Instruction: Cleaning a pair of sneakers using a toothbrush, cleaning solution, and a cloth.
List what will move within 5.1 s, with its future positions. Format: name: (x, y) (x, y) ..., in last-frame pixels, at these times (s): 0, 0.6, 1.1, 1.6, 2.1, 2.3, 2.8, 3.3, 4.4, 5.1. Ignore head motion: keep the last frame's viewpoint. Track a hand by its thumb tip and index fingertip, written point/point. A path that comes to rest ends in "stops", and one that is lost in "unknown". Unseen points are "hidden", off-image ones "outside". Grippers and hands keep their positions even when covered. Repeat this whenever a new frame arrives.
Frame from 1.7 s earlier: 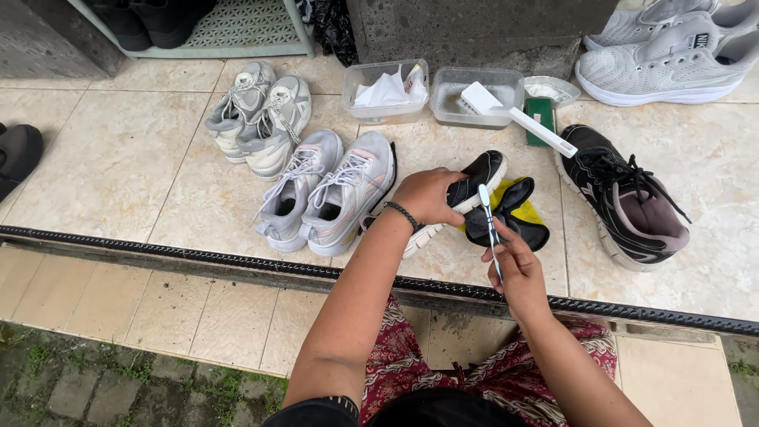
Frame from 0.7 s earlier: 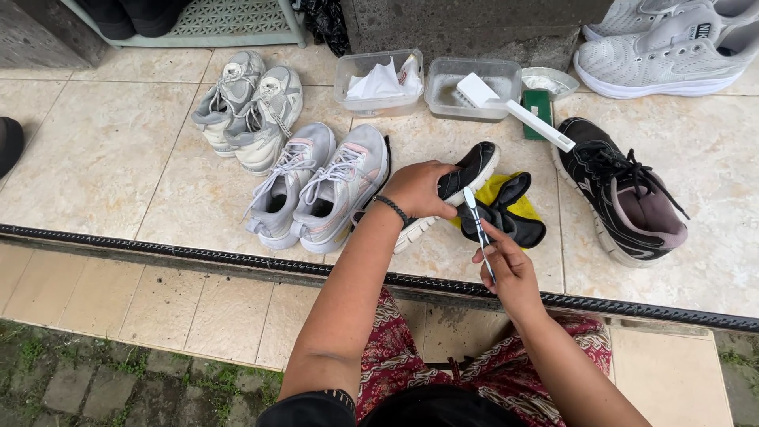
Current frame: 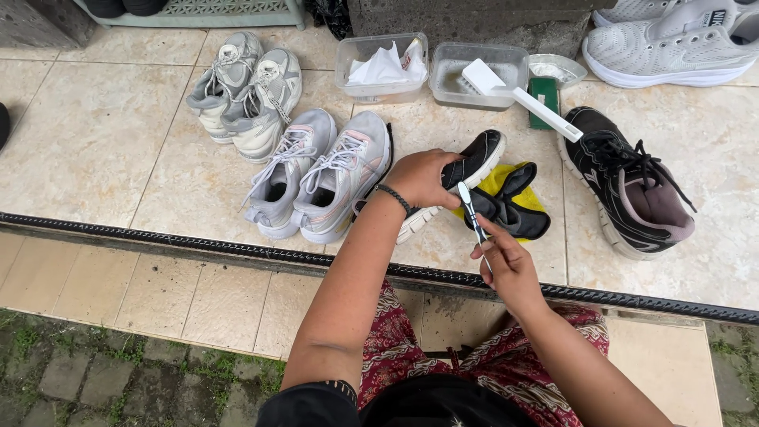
white and blue toothbrush: (476, 225) (511, 191) (486, 214) (480, 219) (501, 199) (475, 219) (500, 198) (488, 212) (489, 208) (509, 179)
left hand: (456, 203)/(461, 160) (457, 206)/(461, 160) (456, 205)/(461, 161) (457, 205)/(461, 160) (457, 203)/(459, 156) (456, 204)/(460, 158) (455, 206)/(461, 160) (481, 193)/(464, 160) (453, 151)/(460, 153) (442, 145)/(452, 152)
right hand: (487, 243)/(479, 219) (520, 209)/(516, 181) (497, 234)/(491, 206) (494, 237)/(486, 210) (513, 216)/(504, 190) (488, 235)/(481, 210) (513, 217)/(505, 190) (501, 233)/(493, 203) (503, 228)/(491, 197) (523, 195)/(512, 164)

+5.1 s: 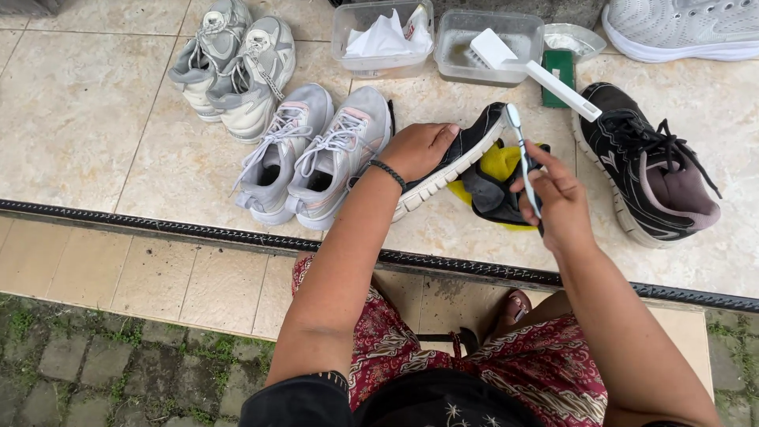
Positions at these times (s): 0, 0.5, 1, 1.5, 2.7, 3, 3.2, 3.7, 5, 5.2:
black sneaker with white sole: (440, 163) (441, 160) (446, 165) (443, 164) (441, 163) (442, 161) (440, 163) (440, 160) (456, 154) (458, 157)
white and blue toothbrush: (524, 159) (532, 143) (486, 193) (468, 213) (483, 194) (474, 208) (522, 160) (523, 155) (470, 224) (481, 214)
left hand: (452, 121)/(461, 129) (454, 120)/(463, 128) (458, 125)/(465, 129) (454, 122)/(462, 129) (456, 124)/(462, 127) (454, 123)/(462, 125) (454, 122)/(461, 125) (454, 121)/(461, 126) (470, 118)/(456, 117) (464, 144)/(466, 114)
right hand: (538, 177)/(528, 143) (546, 158)/(536, 130) (506, 215)/(490, 182) (486, 229)/(472, 203) (498, 213)/(489, 184) (489, 224)/(477, 198) (536, 179)/(527, 147) (536, 172)/(526, 140) (484, 243)/(470, 214) (497, 233)/(484, 205)

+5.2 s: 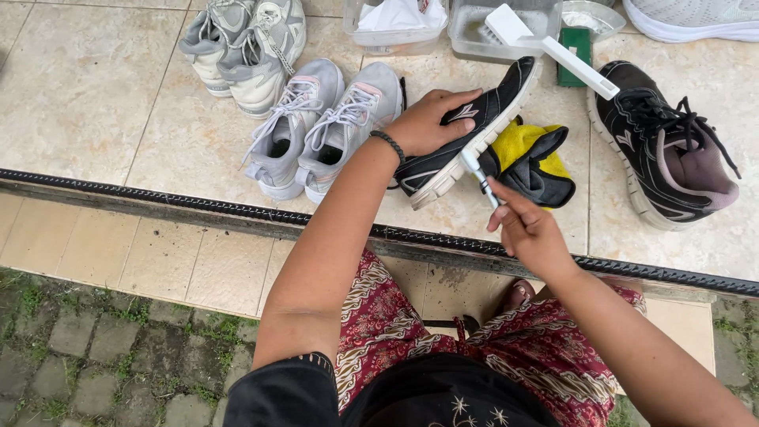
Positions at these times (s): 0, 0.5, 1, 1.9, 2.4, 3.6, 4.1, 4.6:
black sneaker with white sole: (467, 135) (465, 134) (463, 129) (451, 127) (444, 129) stops
white and blue toothbrush: (489, 192) (458, 222) (486, 187) (519, 130) (541, 104) (547, 90) (547, 92) (541, 113)
left hand: (473, 121)/(476, 91) (468, 118)/(475, 87) (452, 116)/(461, 92) (486, 136)/(459, 98) (473, 141)/(464, 101) stops
right hand: (504, 212)/(491, 183) (475, 238)/(457, 216) (502, 202)/(490, 180) (536, 147)/(525, 127) (555, 122)/(544, 98) (559, 100)/(549, 80) (559, 113)/(552, 88) (553, 129)/(544, 109)

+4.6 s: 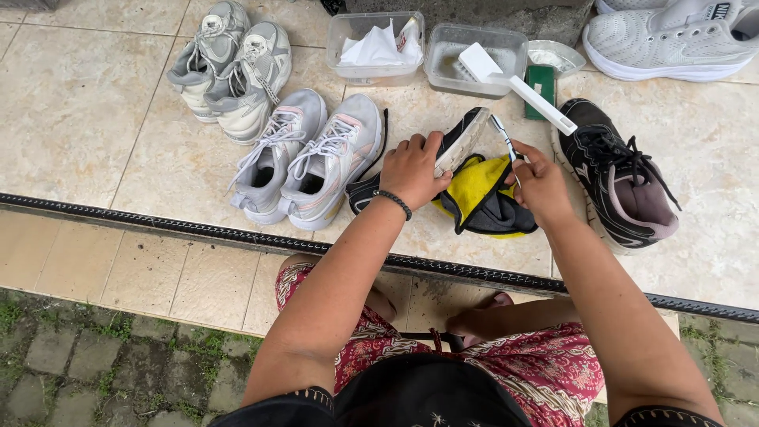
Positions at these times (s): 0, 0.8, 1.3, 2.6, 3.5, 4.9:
black sneaker with white sole: (422, 164) (419, 165) (419, 164) (421, 166) (451, 151) (450, 162)
white and blue toothbrush: (510, 148) (511, 121) (552, 121) (509, 166) (549, 139) (524, 221)
left hand: (448, 174)/(437, 138) (446, 176)/(437, 140) (446, 176)/(437, 140) (448, 175)/(440, 143) (501, 164)/(501, 115) (509, 174)/(500, 141)
right hand: (521, 163)/(512, 145) (478, 142)/(477, 144) (511, 147)/(517, 152) (514, 178)/(503, 171) (557, 156)/(545, 132) (526, 229)/(520, 221)

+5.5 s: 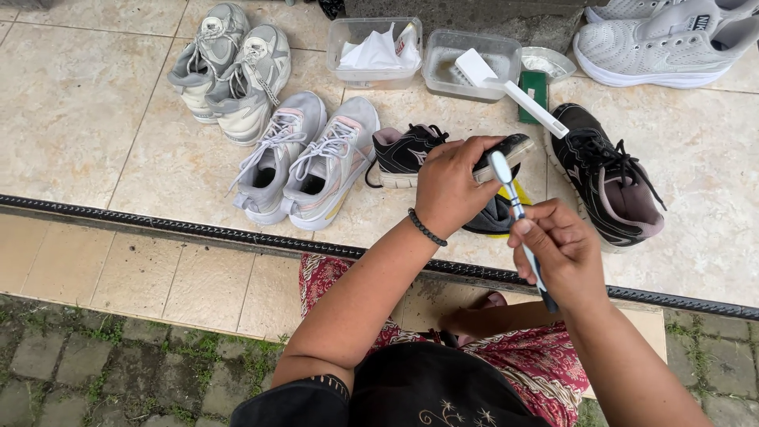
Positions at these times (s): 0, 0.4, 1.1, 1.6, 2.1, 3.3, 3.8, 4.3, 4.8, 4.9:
black sneaker with white sole: (451, 159) (450, 159) (470, 155) (467, 155) (475, 159) (468, 158) (464, 152) (464, 147) (442, 145) (438, 149)
white and blue toothbrush: (518, 213) (525, 208) (549, 185) (531, 181) (524, 179) (535, 175) (524, 170) (513, 164) (496, 182) (489, 190)
left hand: (507, 170)/(499, 140) (504, 172)/(498, 141) (508, 201)/(481, 146) (510, 192)/(477, 160) (515, 192)/(481, 164) (508, 200)/(474, 163) (502, 185)/(470, 156) (499, 187)/(462, 155) (415, 122)/(414, 147) (412, 122)/(414, 147)
right hand: (522, 223)/(514, 216) (526, 219)/(518, 211) (562, 203)/(550, 182) (552, 197)/(536, 185) (541, 191)/(527, 179) (559, 187)/(540, 174) (543, 182)/(527, 164) (530, 178)/(515, 163) (508, 193)/(497, 179) (495, 199)/(488, 188)

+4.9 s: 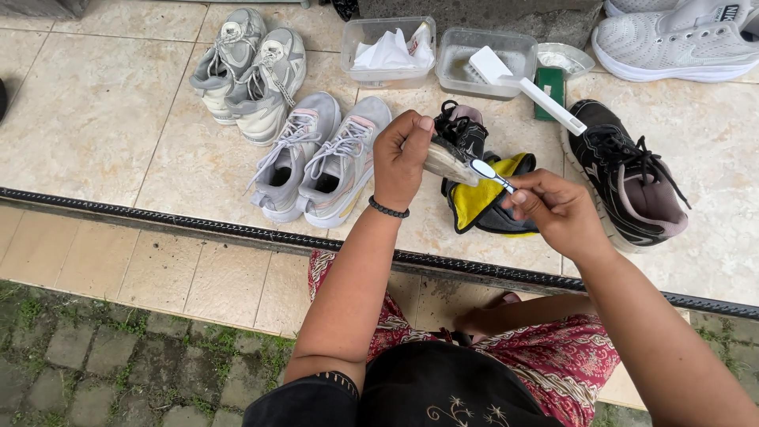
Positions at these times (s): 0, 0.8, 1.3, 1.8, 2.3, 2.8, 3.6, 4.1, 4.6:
black sneaker with white sole: (454, 145) (445, 136) (446, 131) (447, 139) (451, 136) (444, 136) (430, 133) (446, 121) (452, 131)
white and blue toothbrush: (506, 186) (502, 183) (524, 168) (497, 177) (487, 185) (497, 182) (616, 146) (490, 140) (527, 153)
yellow and grey cloth: (492, 197) (492, 197) (492, 197) (492, 197) (492, 197) (492, 197) (502, 198) (458, 175) (477, 191)
left hand: (428, 118)/(430, 144) (409, 108)/(411, 135) (416, 96)/(402, 129) (412, 116)/(407, 146) (416, 122)/(412, 154) (397, 121)/(393, 149) (375, 126)/(368, 147) (415, 128)/(420, 153) (430, 130)/(436, 164)
right hand: (513, 195)/(505, 184) (509, 192)/(504, 184) (531, 178)/(526, 169) (504, 187)/(499, 179) (495, 200)/(490, 189) (503, 193)/(498, 185) (543, 159)/(546, 153) (436, 147)/(446, 137) (465, 179)/(479, 148)

